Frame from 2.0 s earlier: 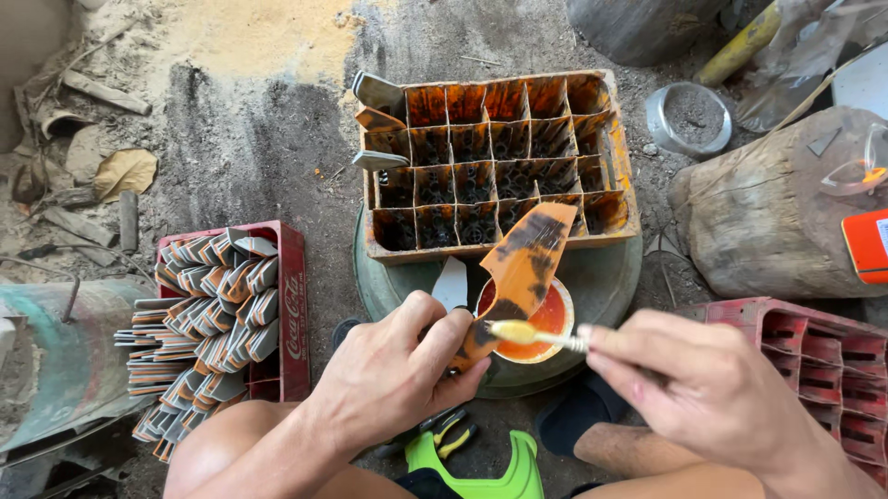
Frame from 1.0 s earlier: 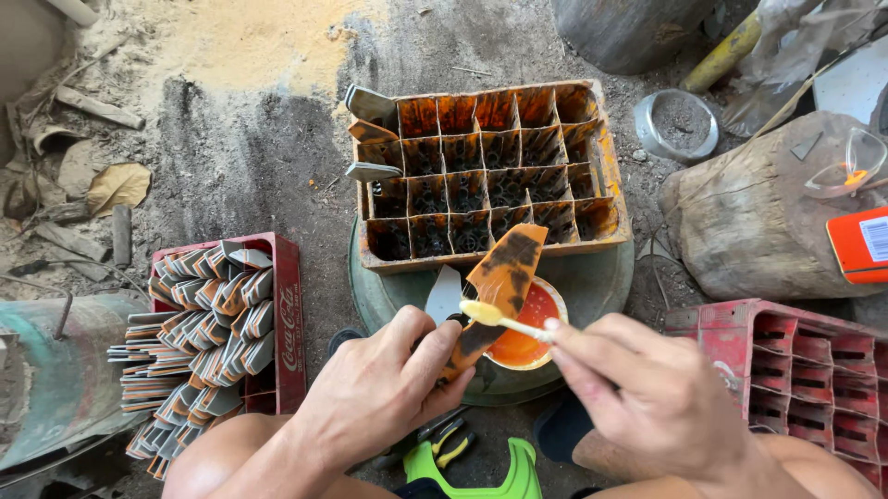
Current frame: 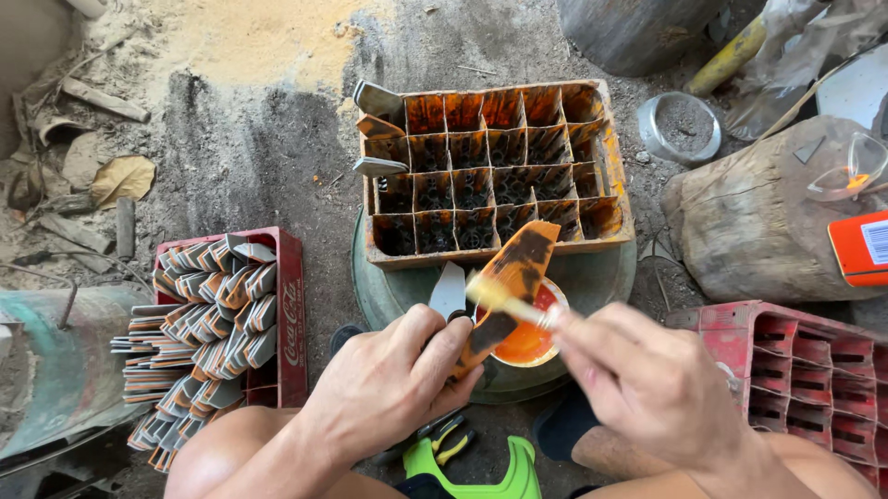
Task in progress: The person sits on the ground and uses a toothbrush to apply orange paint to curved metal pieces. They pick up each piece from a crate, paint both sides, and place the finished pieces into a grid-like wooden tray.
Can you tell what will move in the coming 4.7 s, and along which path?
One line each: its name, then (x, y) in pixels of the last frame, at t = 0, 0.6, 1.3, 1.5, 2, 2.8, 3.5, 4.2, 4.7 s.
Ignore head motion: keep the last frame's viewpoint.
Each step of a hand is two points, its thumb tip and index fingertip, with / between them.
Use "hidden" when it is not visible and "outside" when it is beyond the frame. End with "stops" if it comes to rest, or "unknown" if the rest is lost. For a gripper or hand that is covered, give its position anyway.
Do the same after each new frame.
curved metal piece with orange paint: (505, 298) (514, 299) (511, 297) (509, 294) (484, 283) (502, 318) (509, 339) (449, 315) (434, 317)
white and red toothbrush: (548, 320) (600, 280) (557, 341) (589, 289) (540, 328) (658, 287) (577, 333) (529, 325) (514, 361)
left hand: (474, 373)/(464, 326) (475, 372)/(468, 327) (474, 377)/(465, 323) (485, 388)/(454, 305) (430, 349)/(415, 261) (447, 384)/(448, 275) (561, 457)/(545, 347) (490, 390)/(475, 328) (477, 393)/(461, 326)
right hand: (568, 355)/(558, 320) (610, 306)/(615, 274) (580, 362)/(572, 332) (602, 316)/(605, 284) (551, 354)/(548, 327) (606, 335)/(623, 294) (531, 399)/(564, 376) (544, 347)/(537, 316) (526, 378)/(520, 360)

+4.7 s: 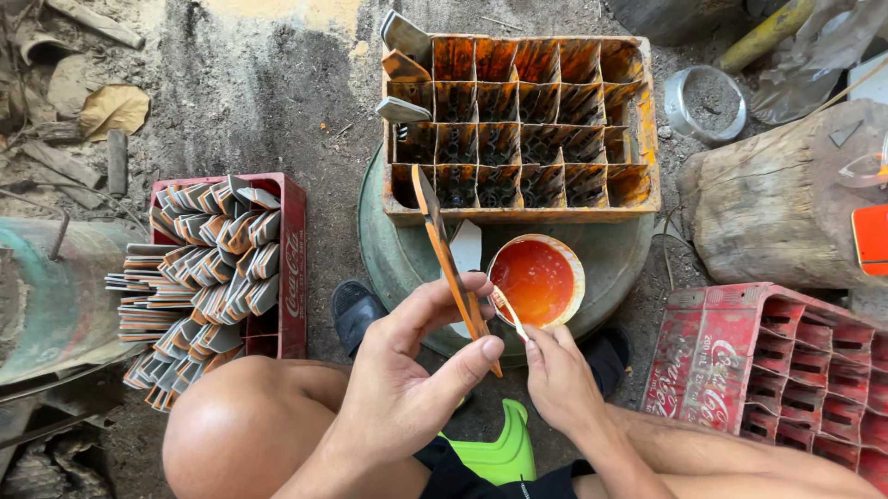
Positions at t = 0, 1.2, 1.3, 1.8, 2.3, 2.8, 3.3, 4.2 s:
curved metal piece with orange paint: (452, 268) (547, 352) (556, 353) (559, 356) (543, 357) (538, 357) (516, 303) (527, 310)
white and red toothbrush: (519, 326) (635, 317) (590, 346) (635, 285) (614, 336) (629, 293) (613, 296) (636, 295)
left hand: (495, 348)/(480, 279) (538, 409)/(578, 367) (544, 415)/(583, 372) (555, 432)/(587, 396) (542, 434)/(574, 392) (550, 437)/(575, 387) (462, 343)/(495, 285) (463, 359)/(502, 297)
right hand: (531, 343)/(525, 324) (648, 355)/(645, 318) (617, 367)/(609, 330) (651, 325)/(652, 285) (630, 344)/(631, 307) (637, 326)/(639, 287) (642, 332)/(631, 294) (649, 319)/(644, 282)

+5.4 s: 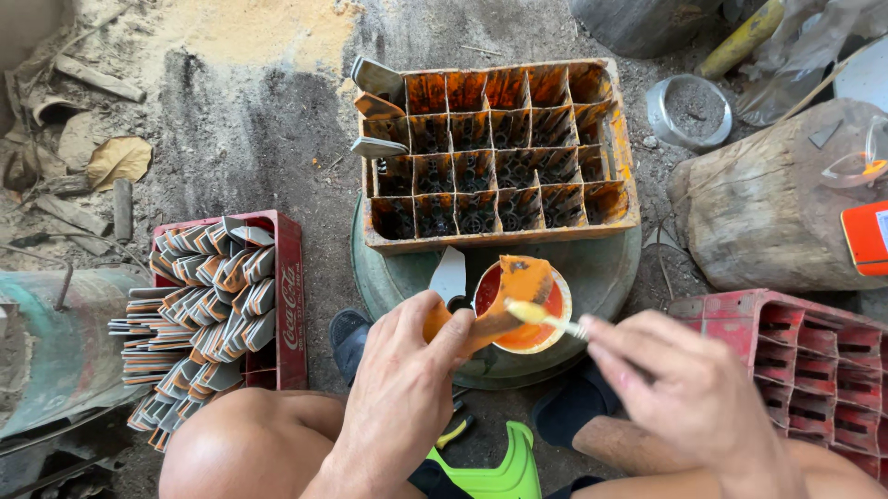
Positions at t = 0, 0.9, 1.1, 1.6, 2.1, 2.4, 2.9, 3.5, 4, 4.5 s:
curved metal piece with orange paint: (497, 316) (489, 307) (488, 307) (483, 313) (487, 312) (510, 338) (573, 382) (369, 219) (374, 103) (388, 110)
white and red toothbrush: (576, 330) (612, 288) (536, 351) (572, 297) (560, 343) (685, 258) (659, 270) (718, 256) (730, 244) (722, 242)
left hand: (442, 367)/(466, 313) (453, 362)/(456, 309) (449, 364)/(457, 309) (450, 362)/(456, 308) (454, 369)/(460, 314) (478, 395)/(487, 337) (510, 441)/(495, 324) (306, 243)/(287, 157) (348, 94)/(315, 63) (393, 91)/(342, 86)
right hand: (607, 352)/(596, 320) (611, 317)/(615, 284) (558, 366)/(553, 334) (579, 328)/(579, 302) (583, 345)/(579, 312) (621, 306)/(627, 252) (669, 357)/(596, 290) (714, 288)/(659, 252) (720, 285)/(681, 249) (712, 283)/(675, 247)

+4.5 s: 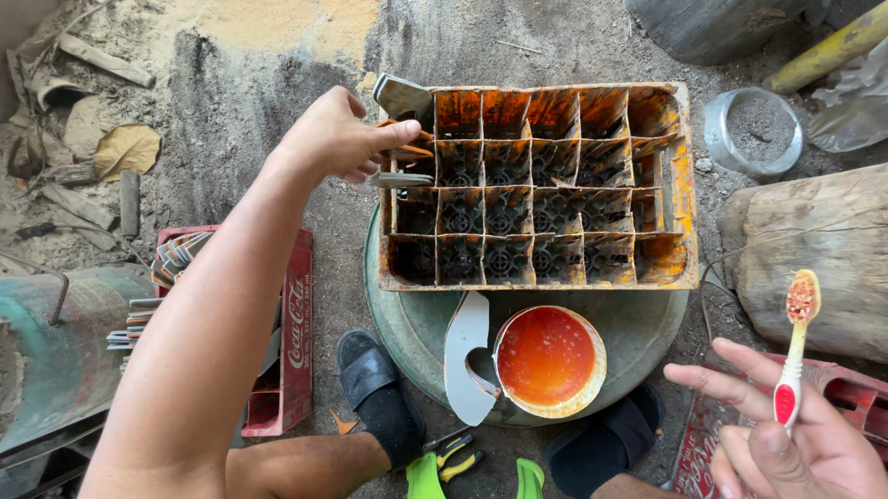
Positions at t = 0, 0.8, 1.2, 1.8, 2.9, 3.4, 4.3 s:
white and red toothbrush: (792, 363) (794, 370) (790, 371) (785, 375) (770, 381) (779, 381) (734, 426)
left hand: (413, 133)/(355, 116) (390, 135)/(346, 109) (389, 136)/(343, 108) (386, 136)/(349, 101) (380, 118)/(342, 96) (381, 134)/(335, 105) (468, 368)/(429, 349)
right hand: (775, 419)/(730, 348) (770, 420)/(732, 352) (765, 424)/(729, 353) (758, 423)/(722, 355) (741, 434)/(713, 359) (748, 436)/(717, 364) (685, 490)/(679, 395)

